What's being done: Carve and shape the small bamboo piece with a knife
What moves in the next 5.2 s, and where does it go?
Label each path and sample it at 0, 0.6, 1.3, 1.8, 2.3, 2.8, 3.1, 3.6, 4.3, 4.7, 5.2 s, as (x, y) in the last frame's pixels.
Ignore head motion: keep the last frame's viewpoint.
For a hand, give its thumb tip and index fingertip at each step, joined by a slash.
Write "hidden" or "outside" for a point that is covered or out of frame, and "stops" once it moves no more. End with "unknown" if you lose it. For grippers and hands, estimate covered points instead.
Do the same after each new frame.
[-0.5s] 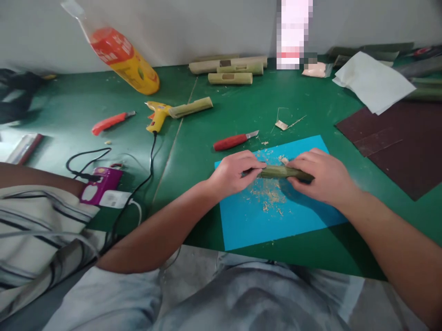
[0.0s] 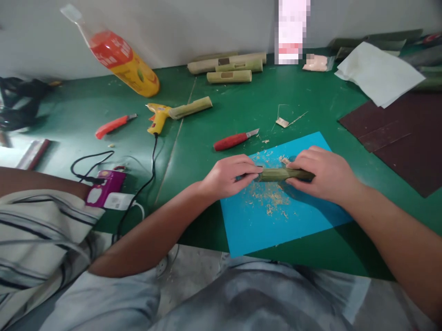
green bamboo piece with slanted end: (284, 175) (284, 175) (288, 167) (284, 169) (285, 169) (288, 168) (288, 168) (287, 169) (283, 167) (286, 169) (289, 170)
small folded dark sandpaper piece: (243, 177) (245, 169) (247, 161) (251, 156) (232, 175) hidden hidden hidden hidden hidden (258, 158)
blue sheet: (283, 193) (283, 193) (283, 193) (283, 193) (283, 193) (283, 188) (283, 180) stops
left hand: (255, 175)/(263, 172) (256, 177)/(265, 174) (263, 162)/(268, 155) (262, 152)/(265, 153) (240, 174)/(240, 179) (235, 187)/(235, 191) (236, 169)/(237, 173) (272, 154)/(275, 151) (278, 163)/(277, 165) (278, 163)/(278, 165) (272, 154)/(274, 155)
right hand: (287, 178)/(288, 172) (287, 178)/(288, 172) (290, 169)/(291, 167) (290, 175)/(290, 172) (291, 176)/(293, 172) (295, 174)/(294, 169) (294, 174)/(294, 168) (292, 175)/(292, 168) (289, 176)/(289, 171) (288, 175)/(289, 173) (294, 175)/(295, 168)

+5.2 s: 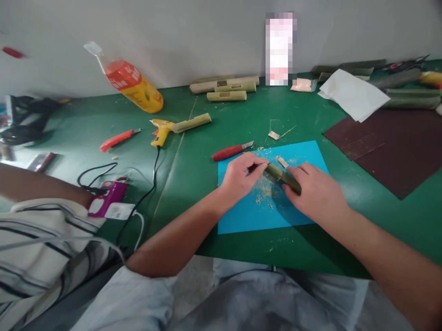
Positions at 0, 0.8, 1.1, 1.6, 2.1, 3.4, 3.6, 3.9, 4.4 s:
left hand: (265, 163)/(268, 165) (261, 158)/(268, 155) (264, 165)/(268, 160) (270, 173)/(274, 167) (267, 171)/(270, 167) (258, 162)/(262, 157) (265, 167)/(268, 162) (267, 171)/(271, 166) (267, 172)/(271, 166)
right hand: (286, 182)/(288, 176) (286, 186)/(285, 183) (283, 188)/(284, 183) (280, 188)/(284, 186) (280, 190)/(283, 188) (290, 187)/(288, 182) (288, 187)/(287, 183) stops

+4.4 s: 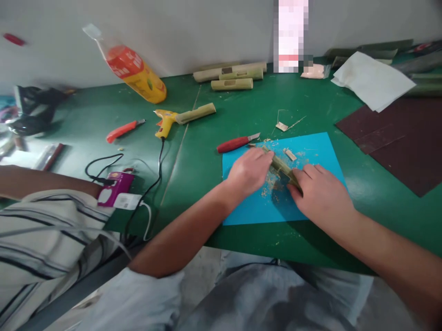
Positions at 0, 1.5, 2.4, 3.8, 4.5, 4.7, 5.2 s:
left hand: (275, 166)/(279, 161) (273, 163)/(278, 159) (273, 165)/(278, 161) (271, 166)/(276, 160) (269, 166)/(275, 159) (263, 156)/(268, 152) (261, 150)/(267, 148)

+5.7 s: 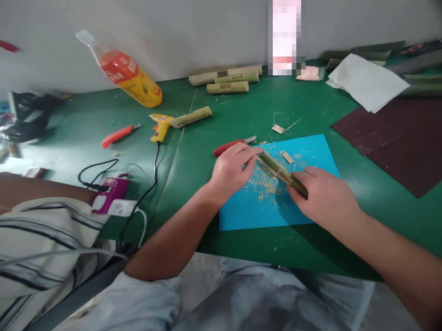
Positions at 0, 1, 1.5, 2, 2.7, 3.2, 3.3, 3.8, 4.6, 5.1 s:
left hand: (256, 156)/(264, 152) (267, 163)/(271, 162) (272, 167)/(275, 165) (269, 163)/(272, 162) (270, 166)/(275, 164) (270, 166)/(274, 164) (269, 164)/(273, 162) (265, 160)/(269, 158) (270, 165)/(273, 164) (271, 163)/(273, 163)

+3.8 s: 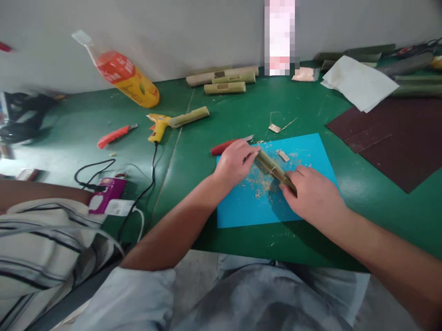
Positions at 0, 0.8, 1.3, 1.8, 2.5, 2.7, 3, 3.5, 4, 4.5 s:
left hand: (262, 159)/(266, 158) (267, 164)/(270, 163) (267, 163)/(270, 162) (271, 167)/(273, 166) (270, 172)/(273, 170) (271, 173)/(274, 171) (272, 174)/(274, 171) (272, 176)/(275, 174) (273, 176)/(275, 175) (265, 165)/(267, 163)

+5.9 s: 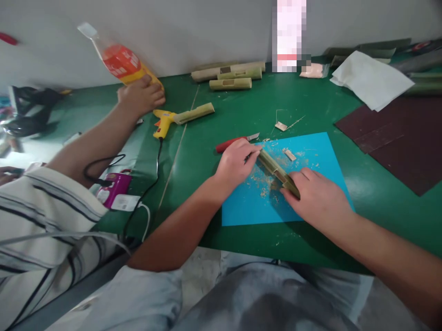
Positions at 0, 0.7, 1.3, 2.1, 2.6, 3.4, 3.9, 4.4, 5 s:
small folded dark sandpaper piece: (249, 156) (253, 158) (257, 160) (252, 157) (249, 156) (251, 158) (250, 157) (258, 173) hidden
left hand: (261, 154)/(264, 153) (269, 164)/(274, 162) (262, 149)/(264, 156) (262, 159)/(264, 154) (260, 157)/(261, 152) (260, 156)/(265, 152) (261, 158)/(264, 150) (267, 162)/(270, 162) (267, 163)/(271, 163)

